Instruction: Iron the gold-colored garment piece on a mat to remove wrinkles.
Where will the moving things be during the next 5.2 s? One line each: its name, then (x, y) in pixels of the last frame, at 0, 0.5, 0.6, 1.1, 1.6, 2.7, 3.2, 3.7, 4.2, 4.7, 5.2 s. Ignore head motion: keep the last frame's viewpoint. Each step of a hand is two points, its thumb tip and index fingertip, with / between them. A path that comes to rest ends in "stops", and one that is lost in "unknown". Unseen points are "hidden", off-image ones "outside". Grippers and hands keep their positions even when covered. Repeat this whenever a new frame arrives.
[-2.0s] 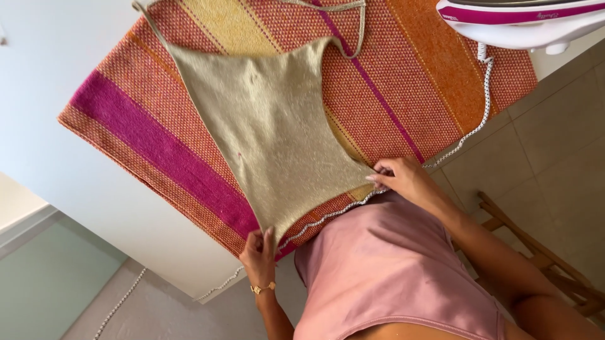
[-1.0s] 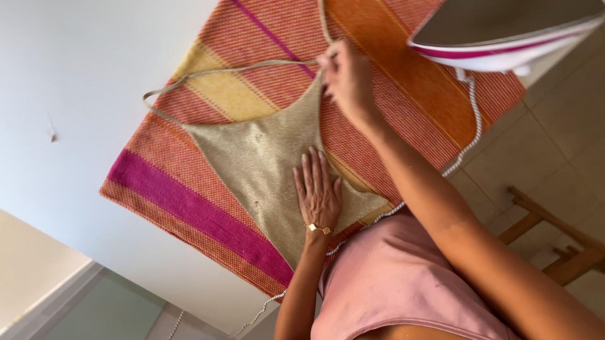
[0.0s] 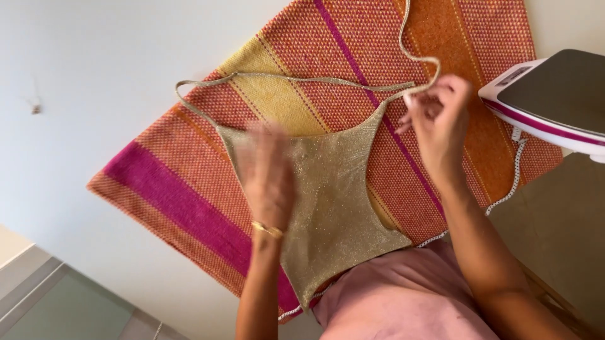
gold halter top with straps: (320, 198) (303, 198) (303, 198) (303, 198) (303, 198) (303, 198) (303, 198) (309, 198) stops
white and magenta iron: (553, 102) (553, 102) (553, 102) (553, 102) (553, 102) (443, 119) (442, 110) (426, 112) (415, 116) (405, 116) (405, 112)
left hand: (290, 147)/(279, 124) (356, 163)/(358, 144) (358, 161)/(357, 140) (359, 161)/(365, 130) (363, 158)/(365, 129) (360, 162)/(352, 135) (348, 161)/(345, 137) (314, 142)/(294, 137) (300, 135)/(287, 145) (298, 139)/(277, 141) (281, 145)/(261, 143)
right hand: (414, 95)/(434, 81) (372, 140)/(363, 124) (370, 142)/(362, 121) (367, 139)/(364, 109) (541, 159)/(604, 148) (439, 147)/(447, 121) (432, 143)/(435, 118) (413, 145)/(424, 123) (402, 150)/(413, 128) (386, 152)/(403, 131) (385, 151)/(403, 128)

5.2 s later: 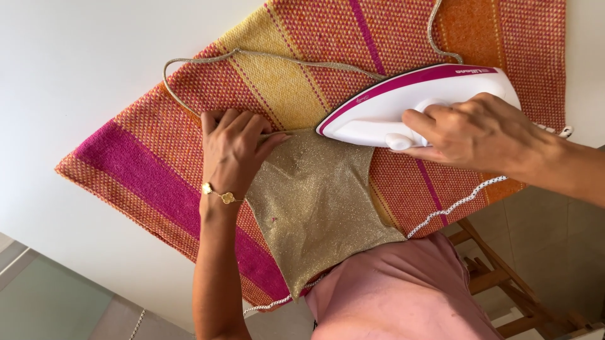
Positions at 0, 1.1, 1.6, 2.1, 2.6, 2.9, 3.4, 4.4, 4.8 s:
white and magenta iron: (422, 107) (403, 107) (386, 106) (378, 109) (376, 108) (378, 106) (376, 108) (410, 105) (516, 92)
left hand: (288, 136)/(265, 132) (277, 132)/(253, 136) (266, 137)/(241, 134) (215, 130)/(192, 123) outside (222, 123)/(197, 128) (216, 127)/(204, 133) (210, 120)/(200, 129) (209, 122)/(197, 130)
right hand: (402, 152)/(425, 128) (379, 148)/(409, 129) (356, 152)/(397, 131) (341, 152)/(393, 127) (349, 154)/(390, 128) (348, 150)/(393, 123) (345, 147)/(384, 122) (397, 143)/(408, 117) (529, 118)/(567, 101)

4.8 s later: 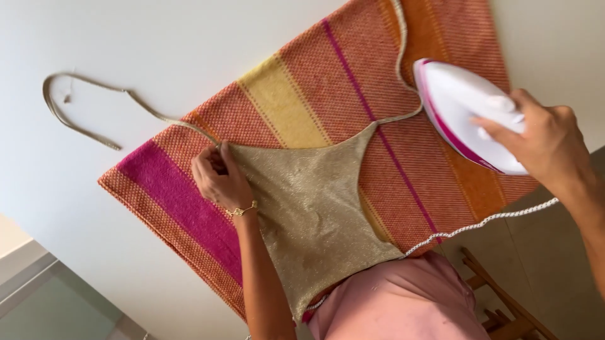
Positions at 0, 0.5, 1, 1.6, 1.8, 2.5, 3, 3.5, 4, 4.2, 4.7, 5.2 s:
gold halter top with straps: (308, 210) (304, 205) (300, 221) (223, 309) (316, 269) (348, 205) (359, 213) (351, 204) (343, 203) (342, 205) (338, 204) (348, 201)
white and magenta iron: (473, 115) (513, 137) (535, 140) stops
left hand: (225, 142)/(214, 149) (236, 141)/(225, 147) (189, 194)/(191, 197) outside (431, 306)/(433, 319) (355, 166)/(355, 158) (363, 155)/(352, 133) (429, 196)/(433, 190) (424, 203)/(434, 193) (426, 207)/(435, 192) (404, 204)/(435, 192) (401, 204)/(433, 191)
right hand: (480, 129)/(507, 115) (488, 117)/(531, 100) (375, 130)/(372, 119) (308, 170)/(305, 169) (309, 141)/(304, 141) (448, 196)/(447, 177) (546, 225)/(554, 229) (479, 214)/(478, 210) (449, 207)/(456, 196) (447, 207)/(454, 196) (462, 191)/(464, 182) (486, 224)/(489, 207)

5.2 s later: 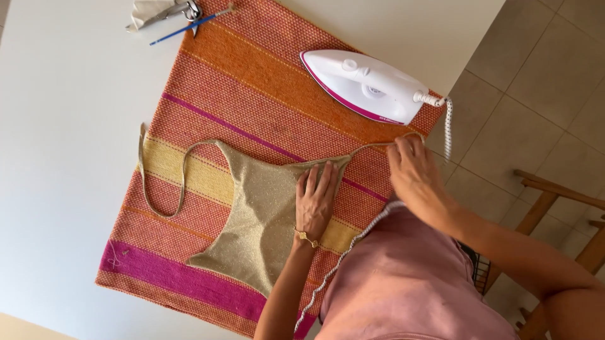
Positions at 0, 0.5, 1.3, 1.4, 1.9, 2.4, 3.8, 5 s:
white and magenta iron: (366, 86) (361, 89) (404, 142) (401, 142) (388, 144) (373, 147) (369, 149) (359, 150)
left hand: (321, 192)/(337, 169) (321, 194)/(334, 168) (323, 195)/(333, 171) (323, 196)/(332, 172) (318, 201)/(324, 177) (318, 202)/(325, 182) (283, 174)/(285, 169) (281, 177)/(267, 172)
right hand: (395, 173)/(388, 158) (359, 89)/(366, 61) (385, 174)/(395, 154) (384, 173)/(393, 155) (371, 176)/(381, 158) (356, 176)/(366, 160) (353, 180)/(361, 165) (343, 182)/(350, 168)

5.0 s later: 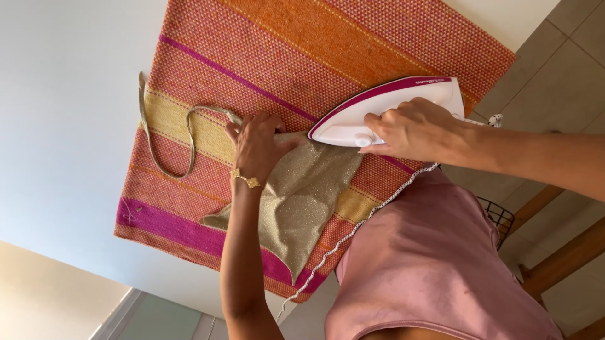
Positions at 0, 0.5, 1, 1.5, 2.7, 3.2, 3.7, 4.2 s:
white and magenta iron: (389, 113) (391, 114) (380, 114) (376, 110) (351, 103) (348, 103) (341, 103) (340, 104)
left hand: (297, 143)/(281, 136) (301, 139)/(292, 139) (295, 139)/(282, 139) (285, 138)/(272, 136) (253, 138)/(236, 151) (258, 138)/(254, 151) (256, 138)/(253, 149) (245, 143)/(245, 144)
right hand: (368, 153)/(376, 135) (371, 153)/(379, 136) (359, 151)/(369, 133) (357, 147)/(366, 132) (332, 141)/(344, 118) (330, 143)/(345, 118) (323, 142)/(338, 118) (322, 144)/(337, 118)

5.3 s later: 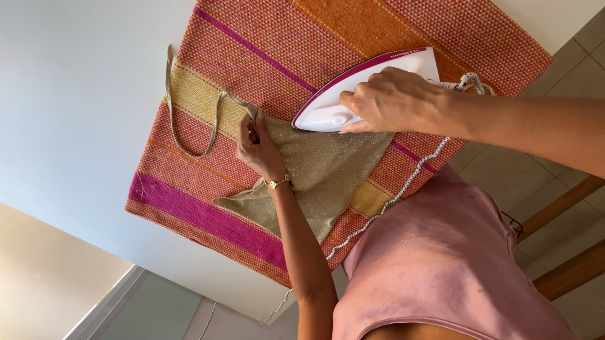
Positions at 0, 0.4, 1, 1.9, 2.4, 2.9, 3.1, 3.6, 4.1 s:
white and magenta iron: (369, 93) (368, 91) (367, 93) (365, 95) (365, 93) (364, 94) (360, 93) stops

